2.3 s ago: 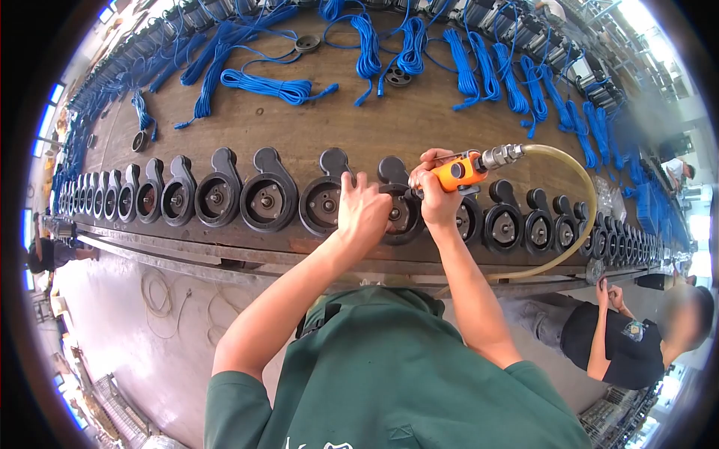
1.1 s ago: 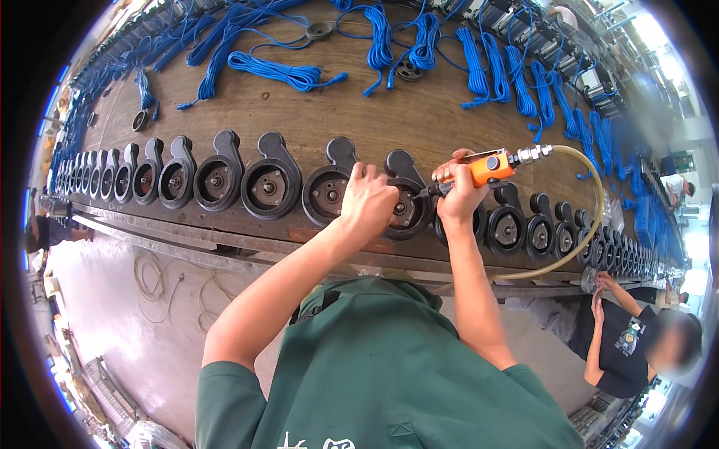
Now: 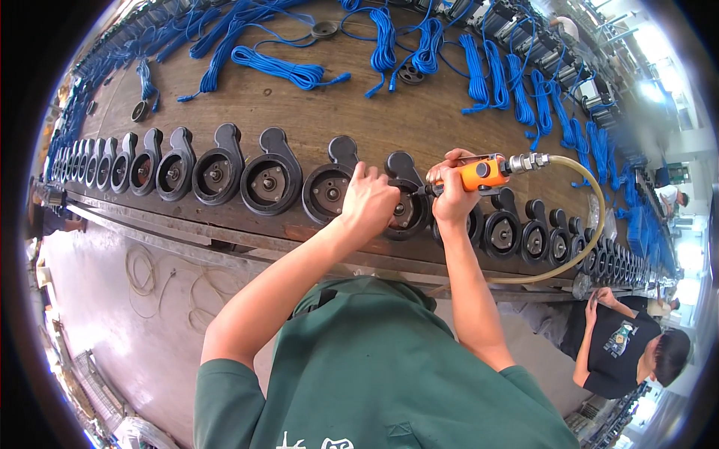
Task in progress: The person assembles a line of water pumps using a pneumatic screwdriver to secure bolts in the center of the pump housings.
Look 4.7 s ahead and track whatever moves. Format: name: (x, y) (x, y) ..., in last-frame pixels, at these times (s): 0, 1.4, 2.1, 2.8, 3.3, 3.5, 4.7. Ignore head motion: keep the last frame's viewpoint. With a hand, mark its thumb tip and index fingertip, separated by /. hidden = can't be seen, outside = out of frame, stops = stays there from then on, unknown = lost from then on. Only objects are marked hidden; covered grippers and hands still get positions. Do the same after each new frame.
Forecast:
orange pneumatic screwdriver: (481, 174) (473, 208) (457, 212) (447, 183) (419, 181) (425, 185) (461, 215)
left hand: (390, 220)/(384, 203) (388, 216)/(385, 205) (389, 214)/(387, 200) (390, 215)/(379, 220) stops
right hand: (446, 166)/(451, 154) (437, 201)/(440, 187) (420, 209)/(422, 192) (410, 181)/(410, 165) (384, 188)/(387, 172) (385, 189)/(387, 177) (425, 212)/(428, 199)

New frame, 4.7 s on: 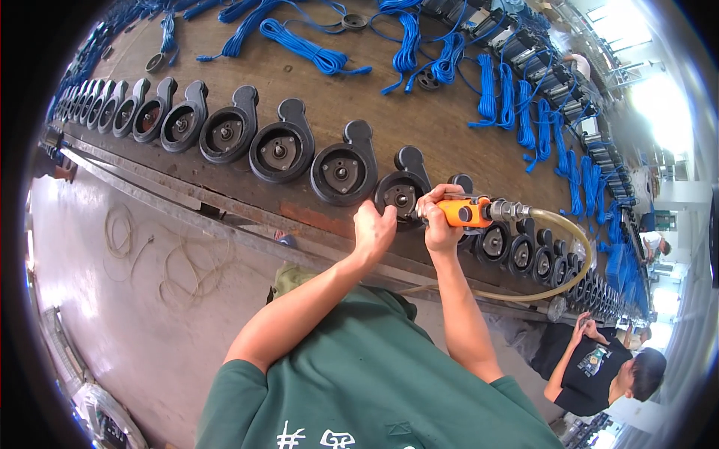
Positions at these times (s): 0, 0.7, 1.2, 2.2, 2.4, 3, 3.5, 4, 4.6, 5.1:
orange pneumatic screwdriver: (464, 212) (480, 210) (472, 174) (536, 278) (534, 291) (532, 263) (521, 242) (512, 229) (517, 217) (507, 208)
left hand: (388, 206)/(377, 209) (392, 204)/(378, 207) (402, 210)/(388, 212) (417, 242)/(410, 240) (447, 234)/(451, 214) (440, 225)/(460, 211) (439, 233)/(451, 208) (438, 232)/(436, 215) stops
right hand: (429, 203)/(435, 192) (441, 192)/(447, 175) (440, 166)/(445, 153) (515, 248)/(522, 237) (519, 267)/(527, 261) (516, 243)/(521, 237) (502, 224)/(510, 216) (488, 212)/(497, 205) (494, 202)/(501, 193) (481, 194)/(490, 190)

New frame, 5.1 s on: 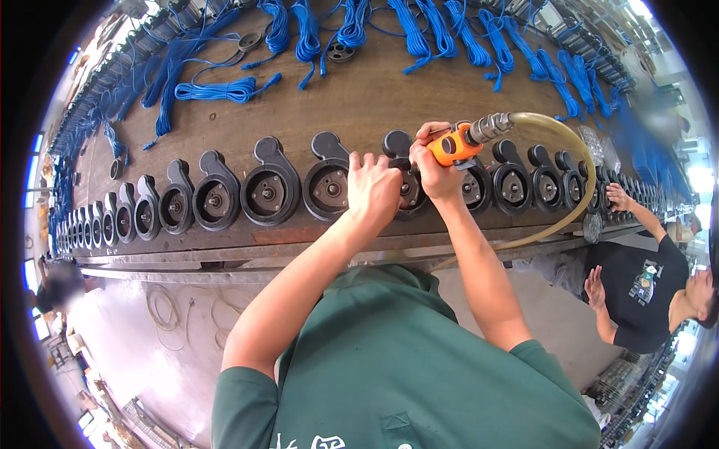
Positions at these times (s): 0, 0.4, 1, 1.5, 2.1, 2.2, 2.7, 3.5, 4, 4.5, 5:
orange pneumatic screwdriver: (453, 146) (465, 149) (480, 177) (471, 187) (469, 191) (467, 185) (447, 164) (429, 168) (451, 168) (478, 179) (461, 197)
left hand: (398, 199)/(391, 185) (401, 198)/(390, 183) (395, 192)/(392, 183) (400, 199)/(392, 183) (396, 197)/(392, 180) (396, 217)/(384, 215) (398, 197)/(393, 205) (403, 192)/(392, 200) (399, 196)/(390, 201) stops
right hand: (414, 145)/(422, 135) (425, 147)/(428, 133) (442, 175)/(444, 160) (434, 183)/(437, 169) (429, 182)/(431, 166) (426, 177)/(429, 161) (408, 164)/(408, 148) (389, 174)/(391, 160) (408, 167)/(408, 146) (443, 176)/(442, 161) (424, 194)/(427, 183)

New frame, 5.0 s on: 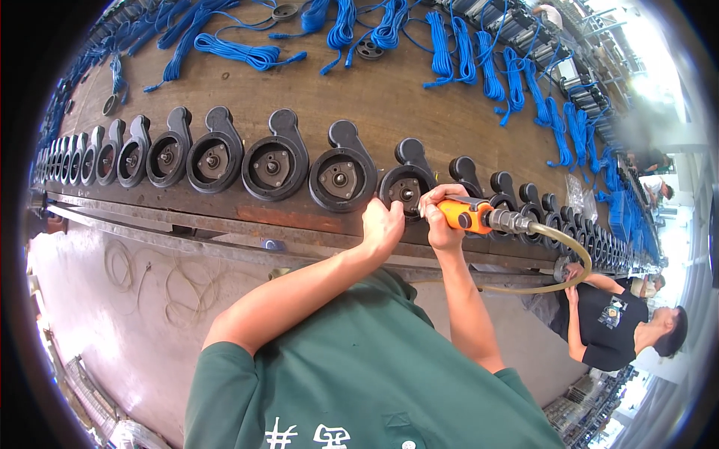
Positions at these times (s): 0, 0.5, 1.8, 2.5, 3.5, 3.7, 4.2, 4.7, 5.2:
orange pneumatic screwdriver: (464, 214) (485, 206) (547, 225) (536, 222) (522, 189) (523, 187) (512, 182) (524, 213) (510, 221)
left hand: (396, 204)/(385, 208) (401, 204)/(390, 210) (450, 221)/(449, 203) (449, 220)/(456, 191) (447, 219)/(443, 202) stops
right hand: (430, 205)/(436, 195) (448, 192)/(454, 177) (523, 203)/(529, 191) (514, 205)/(520, 194) (499, 179)/(503, 169) (497, 178)/(503, 169) (486, 177)/(491, 166) (496, 205)/(501, 194) (484, 211)/(489, 202)

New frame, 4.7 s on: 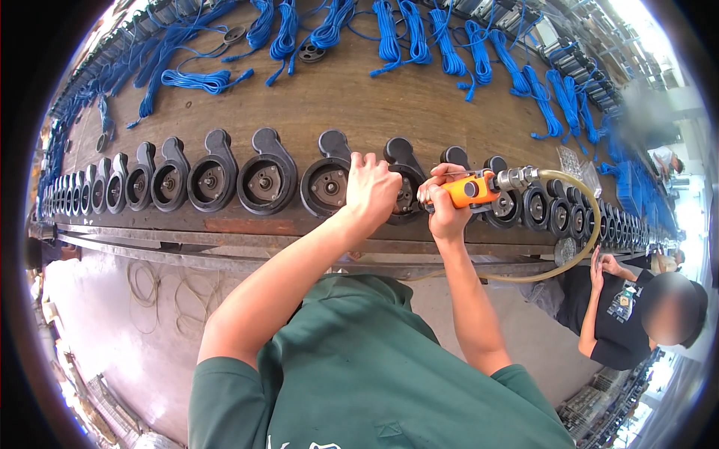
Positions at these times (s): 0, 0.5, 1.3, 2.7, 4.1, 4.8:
orange pneumatic screwdriver: (471, 190) (455, 201) (466, 191) (452, 205) (446, 176) (434, 168)
left hand: (391, 205)/(386, 189) (392, 205)/(384, 188) (392, 202)/(388, 190) (389, 214)/(377, 224) (391, 206)/(384, 216) (392, 205)/(384, 216)
right hand: (433, 185)/(437, 171) (419, 194)/(424, 182) (432, 186)/(434, 170) (417, 199)/(419, 186) (410, 170)/(412, 156) (397, 167)/(401, 154)

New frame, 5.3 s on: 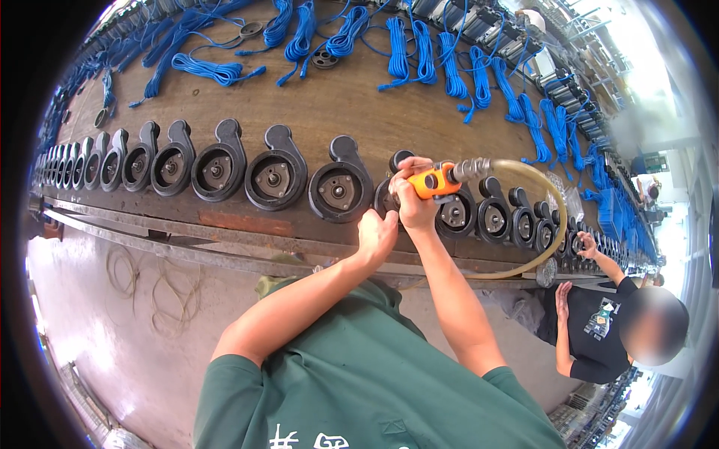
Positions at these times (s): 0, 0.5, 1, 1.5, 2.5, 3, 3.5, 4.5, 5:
orange pneumatic screwdriver: (434, 182) (477, 180) (470, 177) (456, 175) (460, 219) (472, 213) (444, 191) (542, 249) (542, 242)
left hand: (394, 210)/(382, 222) (392, 213)/(383, 224) (389, 215)/(383, 229) (391, 215)/(379, 223) (391, 215)/(379, 224) (392, 213)/(382, 222) (394, 213)/(381, 221) (434, 246)/(431, 240) (448, 219)/(451, 195)
right hand: (400, 178)/(405, 165) (445, 171)/(450, 157) (438, 171)/(441, 158) (425, 170)/(429, 157) (426, 209)/(433, 196) (431, 199)/(437, 183) (409, 182)/(414, 169) (519, 228)/(526, 218) (522, 229)/(527, 218)

